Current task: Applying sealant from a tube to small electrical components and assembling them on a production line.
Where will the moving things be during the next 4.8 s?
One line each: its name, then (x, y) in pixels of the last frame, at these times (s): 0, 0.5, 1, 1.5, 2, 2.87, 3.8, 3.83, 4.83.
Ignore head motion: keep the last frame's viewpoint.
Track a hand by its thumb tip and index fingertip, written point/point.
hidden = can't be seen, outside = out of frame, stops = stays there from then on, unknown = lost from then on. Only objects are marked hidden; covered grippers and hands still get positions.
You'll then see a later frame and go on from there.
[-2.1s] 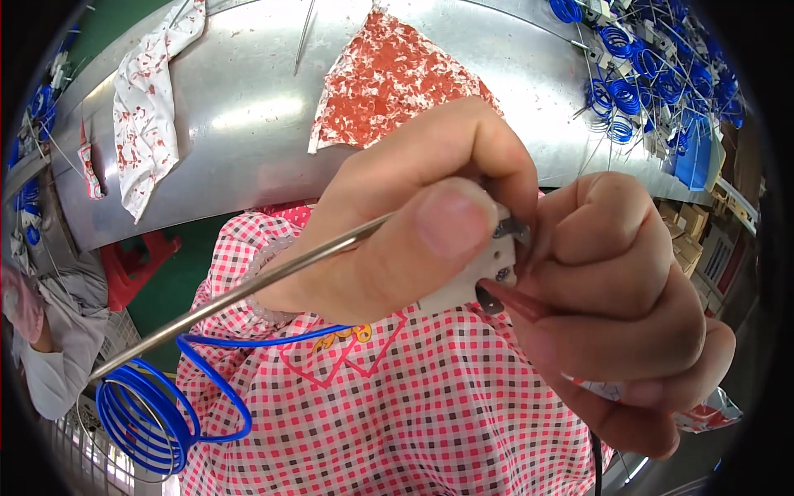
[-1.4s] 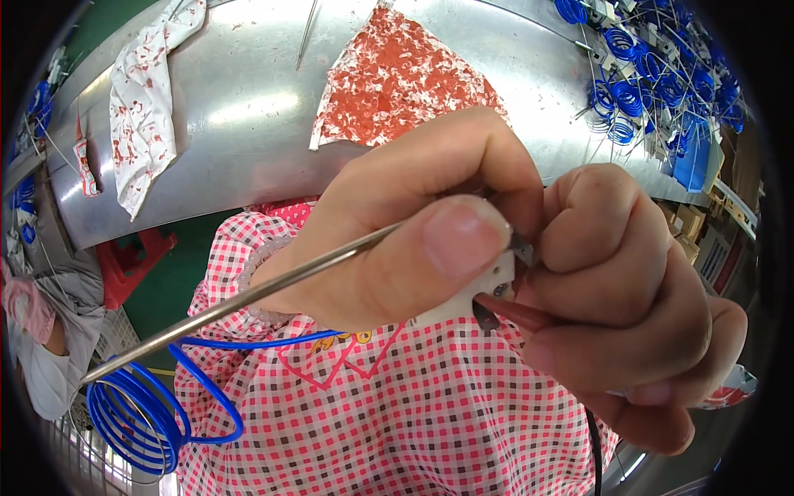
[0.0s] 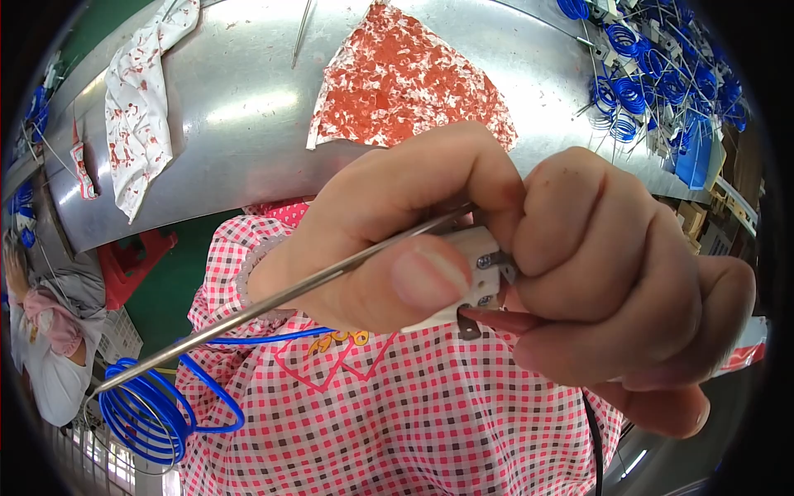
red and white sealant tube: (658, 356) (656, 351) (661, 340) (731, 271) (710, 290) (708, 241) hidden hidden (754, 235)
white thermostat with blue coil and metal probe: (459, 279) (461, 276) (459, 262) (491, 171) hidden hidden hidden hidden hidden
left hand: (398, 284)/(490, 238) (404, 295)/(507, 243) (391, 228)/(511, 229) (447, 64)/(501, 149) unknown
right hand: (665, 421)/(636, 361) (662, 417)/(646, 371) (683, 413)/(647, 352) (744, 300)/(729, 269) (715, 293)/(723, 263) (713, 239)/(711, 219) unknown

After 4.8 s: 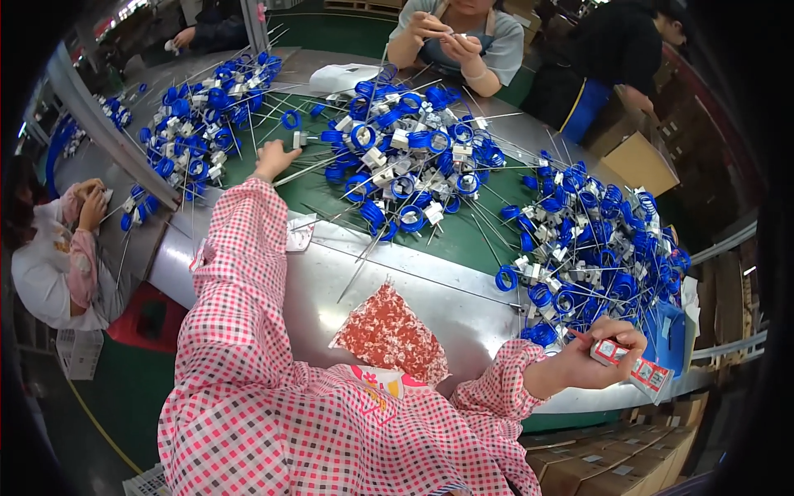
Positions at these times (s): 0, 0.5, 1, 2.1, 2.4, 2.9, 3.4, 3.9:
red and white sealant tube: (628, 365) (625, 357) (621, 351) (465, 452) (450, 442) (446, 438) (429, 427) (406, 413)
white thermostat with blue coil and metal probe: (299, 140) (272, 123) (165, 184) (406, 393) (414, 392) (425, 389) (422, 386) (428, 386)
left hand: (300, 151)/(281, 142) (282, 127)/(271, 120) (160, 173)/(200, 149) (377, 301)/(418, 373) (376, 299)/(419, 363) (382, 292)/(424, 360) (379, 292)/(419, 354) (388, 292)/(423, 355)
right hand: (642, 349)/(622, 338) (640, 341)/(622, 332) (632, 332)/(613, 325) (497, 475)/(459, 456) (470, 460)/(449, 444) (468, 460)/(442, 436) (423, 459)/(414, 427) (375, 446)/(382, 411)

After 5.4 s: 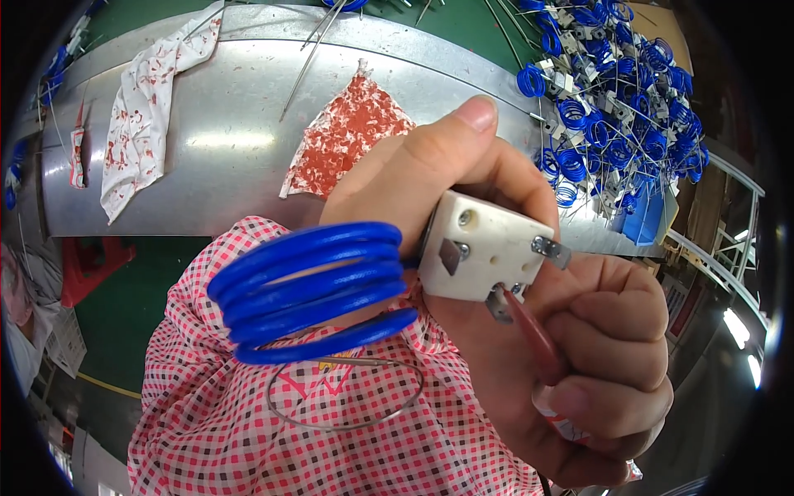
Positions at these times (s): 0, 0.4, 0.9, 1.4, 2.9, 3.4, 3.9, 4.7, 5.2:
red and white sealant tube: (573, 422) (576, 416) (583, 419) (628, 336) (521, 252) (380, 211) (363, 203) stops
right hand: (591, 493)/(595, 448) (610, 476)/(578, 423) (612, 474)/(611, 431) (628, 361)/(650, 332) (498, 212)/(500, 196) (341, 186)/(364, 155) (328, 176)/(351, 152) stops

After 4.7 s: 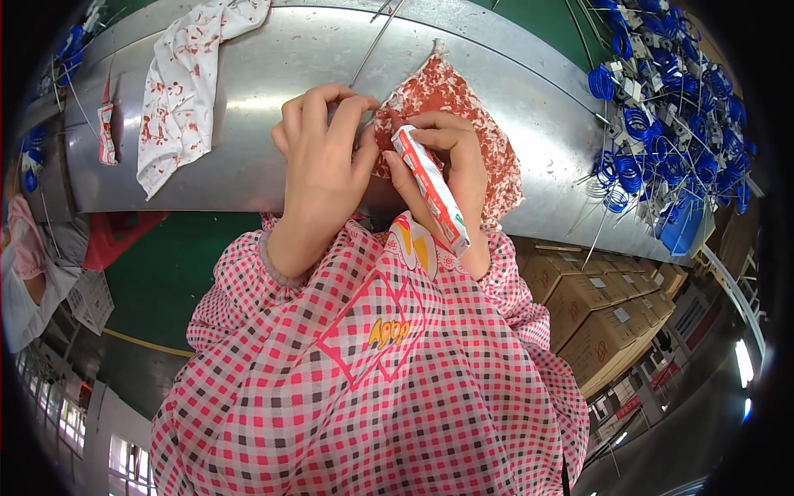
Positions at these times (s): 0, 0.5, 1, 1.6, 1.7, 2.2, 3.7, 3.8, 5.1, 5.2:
red and white sealant tube: (431, 188) (431, 189) (434, 187) (432, 189) (431, 189) (443, 184) (487, 166) (490, 167) (458, 169) (455, 171)
right hand: (393, 156)/(420, 135) (393, 156)/(421, 136) (394, 154)/(424, 132) (393, 156)/(423, 134) (392, 157)/(421, 135) (399, 153)/(424, 131) (439, 132)/(463, 117) (445, 129)/(469, 117) (437, 139)/(454, 118) (439, 146)/(452, 120)

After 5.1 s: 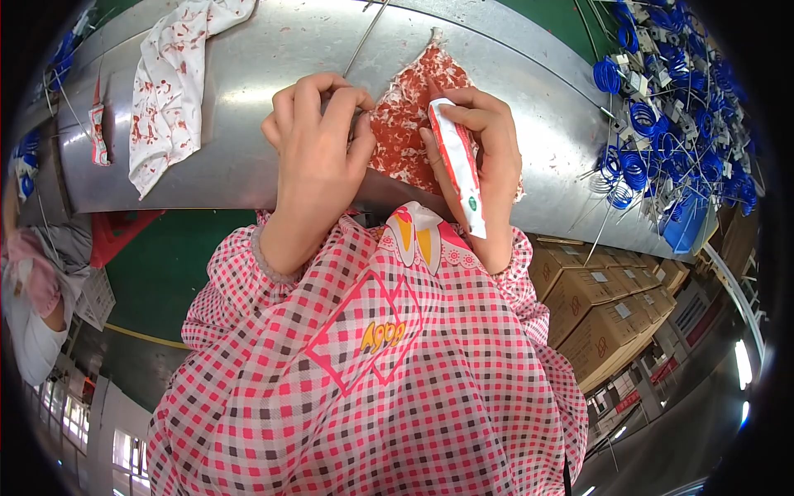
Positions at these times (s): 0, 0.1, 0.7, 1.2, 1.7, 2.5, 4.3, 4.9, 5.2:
red and white sealant tube: (457, 164) (453, 166) (475, 161) (520, 91) (520, 109) (539, 124) (527, 174) hidden hidden
right hand: (434, 132)/(452, 110) (437, 139)/(450, 113) (439, 130)/(460, 111) (462, 73)/(476, 82) (459, 80)/(466, 88) (511, 87)/(493, 103) (532, 154)/(560, 146) unknown

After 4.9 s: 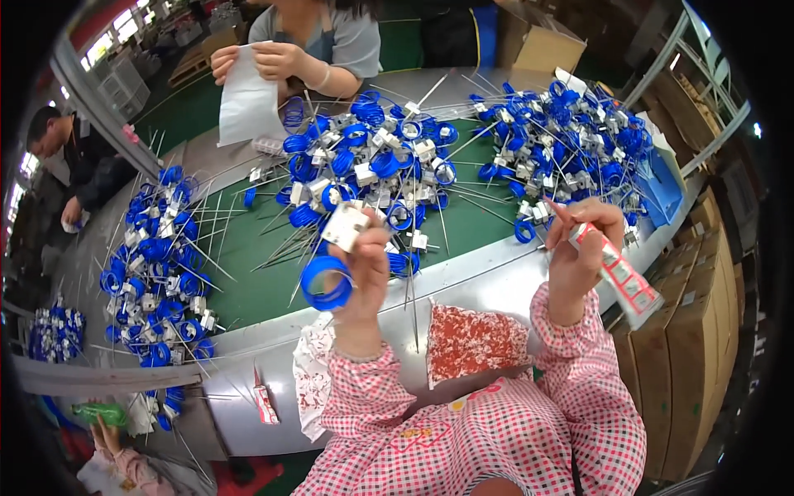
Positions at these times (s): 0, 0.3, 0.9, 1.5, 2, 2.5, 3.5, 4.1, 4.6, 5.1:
red and white sealant tube: (613, 270) (612, 270) (625, 283) (616, 331) (617, 312) (610, 312) (603, 328) (601, 310) (593, 303) (587, 289)
white thermostat with blue coil and metal probe: (346, 227) (436, 264) (473, 304) (473, 310) (481, 309) (478, 310) (472, 312) (473, 322) (473, 323) (473, 315)
left hand: (319, 249)/(348, 202) (410, 284)/(434, 225) (421, 322)/(479, 256) (423, 327)/(481, 262) (437, 327)/(489, 262) (429, 334)/(488, 264) (440, 312)/(484, 274) (443, 327)/(493, 290) (446, 326)/(495, 293) (448, 312)/(498, 288)
right hand: (597, 232)/(581, 216) (599, 252)/(572, 251) (670, 320)/(628, 240) (645, 390)/(620, 293) (654, 364)/(620, 276) (654, 361)/(613, 277) (615, 380)/(603, 300) (630, 365)/(597, 296) (636, 361)/(589, 289) (637, 350)/(586, 267)

